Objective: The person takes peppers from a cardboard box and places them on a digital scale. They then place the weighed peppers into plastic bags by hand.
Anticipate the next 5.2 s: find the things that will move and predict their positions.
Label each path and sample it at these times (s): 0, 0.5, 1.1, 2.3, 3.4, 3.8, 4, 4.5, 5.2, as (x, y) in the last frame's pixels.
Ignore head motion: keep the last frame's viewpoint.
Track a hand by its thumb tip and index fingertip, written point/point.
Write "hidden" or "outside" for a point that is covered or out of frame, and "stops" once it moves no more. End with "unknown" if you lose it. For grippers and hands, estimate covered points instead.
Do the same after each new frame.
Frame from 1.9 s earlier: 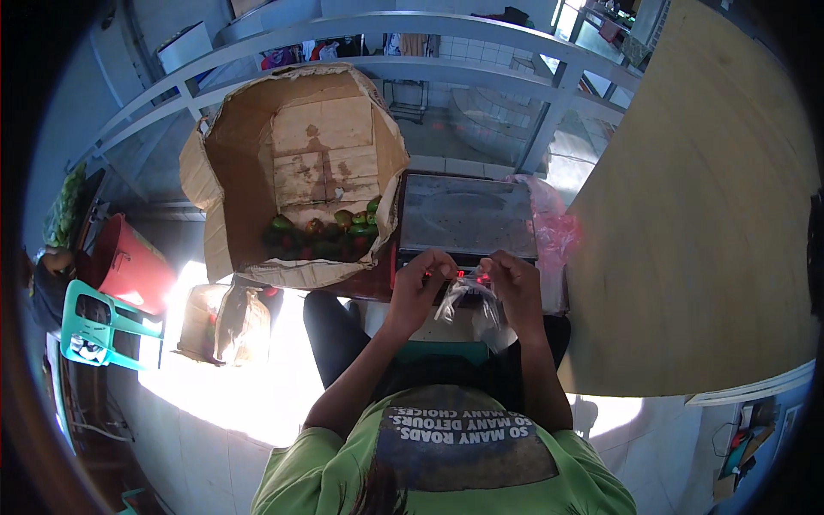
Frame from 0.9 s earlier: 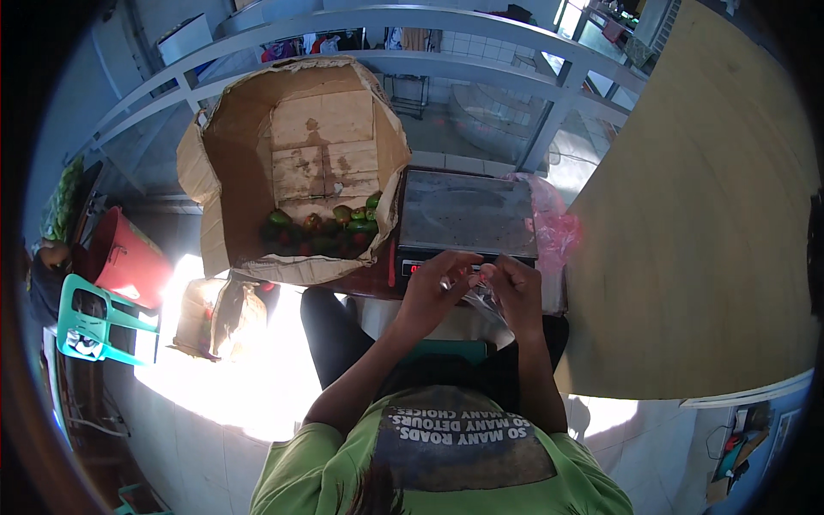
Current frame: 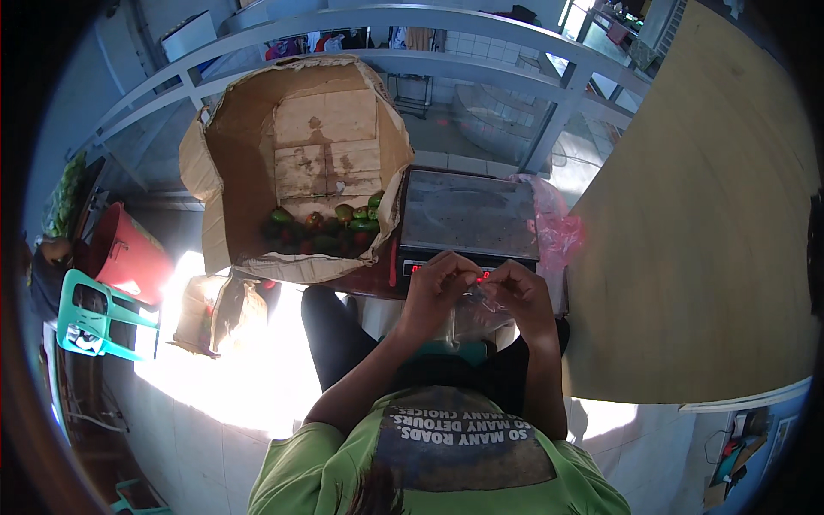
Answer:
clear plastic bag: (471, 315) (472, 307) (469, 324) (474, 308) (468, 278) (471, 302) (480, 310) (477, 299) (470, 323)
left hand: (474, 273)/(467, 279) (471, 273)/(467, 277) (473, 279)/(471, 280) (465, 274)/(456, 282) (488, 302)/(480, 297) (466, 286)/(461, 287) (475, 290)/(466, 296) (467, 279)/(462, 285) (472, 282)/(472, 279)
right hand: (490, 277)/(492, 288) (496, 277)/(494, 283) (495, 271)/(492, 279) (521, 268)/(521, 275) (490, 303)/(492, 298) (489, 299)/(490, 301) (487, 296)/(490, 299) (494, 287)/(495, 295) (481, 293)/(486, 290)

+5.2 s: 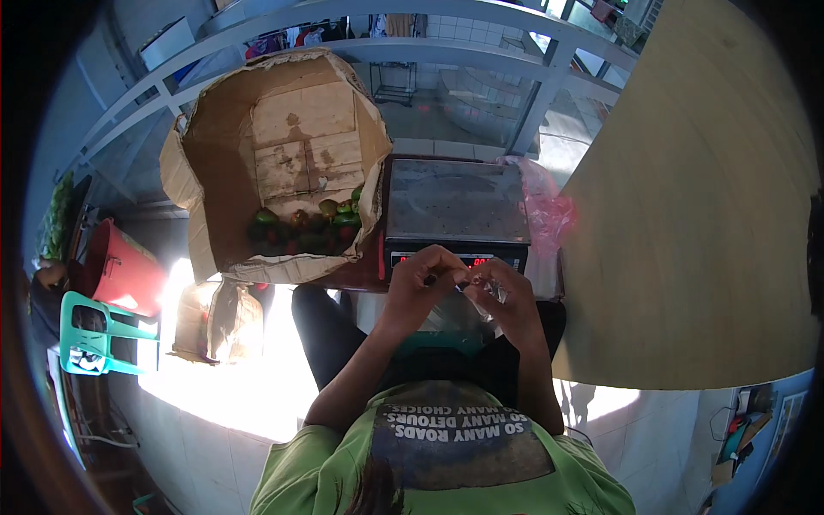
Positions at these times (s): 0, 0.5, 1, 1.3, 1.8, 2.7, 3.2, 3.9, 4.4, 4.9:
clear plastic bag: (460, 315) (464, 316) (464, 299) (471, 291) (473, 291) (470, 319) (467, 320) (471, 293) (462, 299) (453, 296)
left hand: (460, 272)/(459, 270) (464, 284)/(464, 273) (456, 267)/(451, 273) (452, 273)/(452, 267) (450, 268)/(445, 273) (450, 271)/(452, 281) (457, 291)/(451, 304) (435, 251)/(448, 268) (444, 257)/(456, 270) (425, 255)/(436, 270)
right hand: (470, 283)/(475, 280) (478, 274)/(482, 278) (476, 283)/(483, 284) (489, 276)/(496, 275) (489, 281)/(497, 283) (466, 287)/(468, 288) (479, 273)/(476, 279) (499, 251)/(491, 256) (480, 272)/(473, 278) (473, 288)/(462, 287)

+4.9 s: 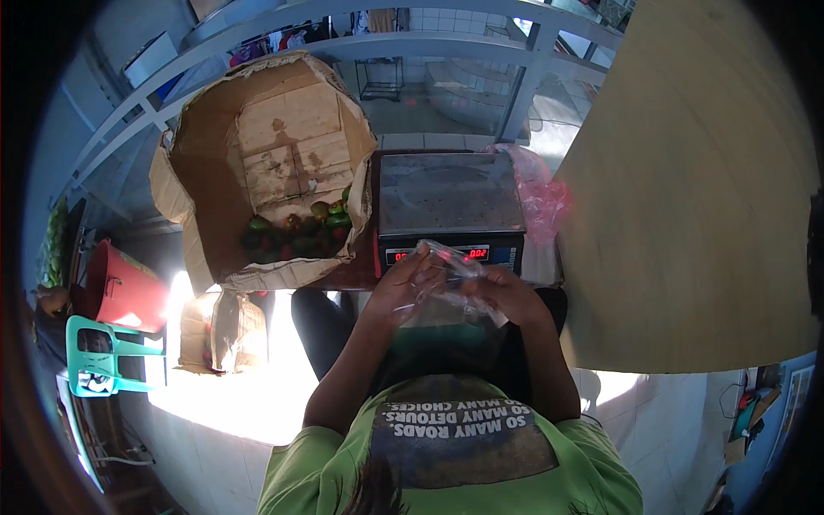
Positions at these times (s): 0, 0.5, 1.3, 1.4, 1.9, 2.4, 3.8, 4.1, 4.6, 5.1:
clear plastic bag: (449, 290) (450, 288) (462, 302) (464, 300) (472, 295) (465, 284) (512, 274) (521, 273) (518, 272) (511, 270)
pair of green peppers: (346, 200) (346, 200) (346, 200) (346, 200) (346, 200) (344, 194) (464, 193) (462, 194) (455, 198) (455, 198)
left hand: (417, 251)/(430, 265) (421, 251)/(433, 263) (385, 265)/(389, 266) (335, 233)/(342, 230) (361, 223)/(351, 185) (358, 217)/(359, 182) (478, 212)/(470, 180) (472, 212)/(463, 177) (397, 207)/(391, 187) (320, 226)/(310, 205)
right hand: (469, 280)/(458, 279) (480, 277)/(470, 282) (505, 276)/(493, 273) (504, 277)/(493, 274) (508, 279)/(498, 281) (505, 269)/(500, 273) (550, 267)/(546, 273) (558, 269)/(554, 274) (553, 266)/(547, 275) (545, 265)/(544, 272)

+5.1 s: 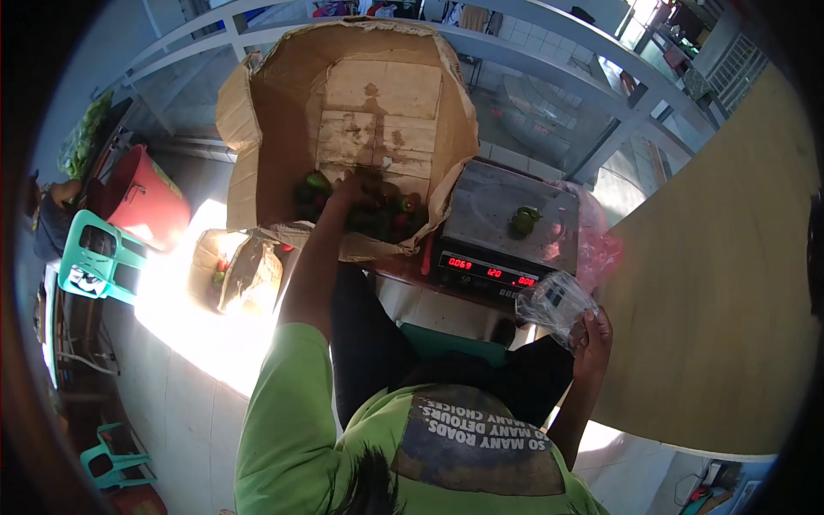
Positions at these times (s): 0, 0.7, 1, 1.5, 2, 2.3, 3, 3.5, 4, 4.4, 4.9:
clear plastic bag: (555, 305) (546, 303) (550, 306) (552, 303) (569, 304) (576, 310) (591, 314) (593, 313) (592, 313) (583, 305) (585, 306)
handful of orange and green peppers: (371, 188) (364, 172) (388, 170) (382, 155) (508, 205) (499, 202) (494, 206) stops
left hand: (369, 204)/(364, 180) (378, 188)/(357, 166) (395, 196)/(390, 157) (386, 167)/(380, 145) (511, 222)/(519, 190) (501, 213)/(511, 187) (503, 205)/(499, 180) (470, 200)/(468, 183) (482, 233)/(489, 215) (356, 237)/(350, 231) (350, 209)/(347, 188)
right hand: (587, 309)/(583, 316) (581, 309)/(576, 313) (584, 312)/(578, 319) (586, 306)/(579, 312) (600, 312)/(594, 317) (607, 319)/(600, 324) (621, 324)/(615, 325) (625, 325)/(617, 327) (627, 323)/(617, 326) (619, 312)/(611, 314) (618, 315)/(612, 317)

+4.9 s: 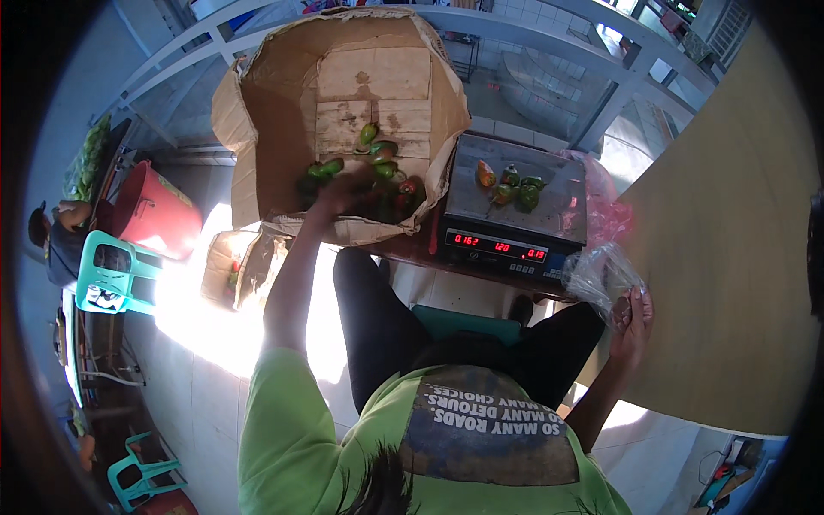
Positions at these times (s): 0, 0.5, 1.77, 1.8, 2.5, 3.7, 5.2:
clear plastic bag: (603, 278) (589, 280) hidden hidden (586, 278) (587, 281) (508, 289)
small green pepper: hidden hidden (379, 142) (379, 142) (373, 140) (368, 144) (524, 202)
left hand: (363, 192)/(359, 172) (342, 187)/(338, 188) (341, 180)/(333, 183) (343, 179)/(336, 182) (359, 153)/(363, 138) (364, 158)/(357, 141) (501, 263)/(498, 247)

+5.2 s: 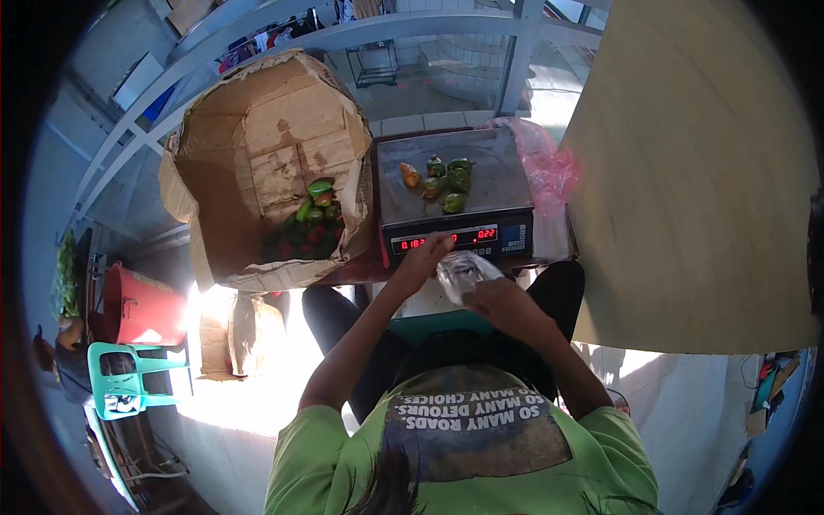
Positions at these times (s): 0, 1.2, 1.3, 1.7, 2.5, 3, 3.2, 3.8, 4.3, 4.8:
clear plastic bag: (466, 276) (445, 300) (446, 298) (442, 297) (448, 299) (450, 292) (452, 287) (445, 264) (432, 291) (432, 295)
pair of green peppers: (460, 174) (460, 174) (460, 174) (460, 174) (453, 152) (454, 161) (459, 154) (445, 291) (431, 289) (416, 288)
left hand: (451, 254)/(445, 239) (424, 296)/(418, 290) (426, 294)/(420, 287) (420, 293)/(414, 287) (424, 292)/(419, 287) (428, 286)/(421, 280) (430, 279)/(423, 274) (443, 278)/(437, 265) (408, 268)/(408, 273) (413, 272)/(412, 280)
right hand: (474, 306)/(472, 300) (457, 200)/(451, 183) (454, 199)/(450, 176) (451, 152)/(451, 126) (468, 139)/(462, 132) (460, 169)/(454, 153) (463, 161)/(460, 142) (450, 285)/(440, 277) (451, 253)/(444, 228) (422, 202)/(428, 170)

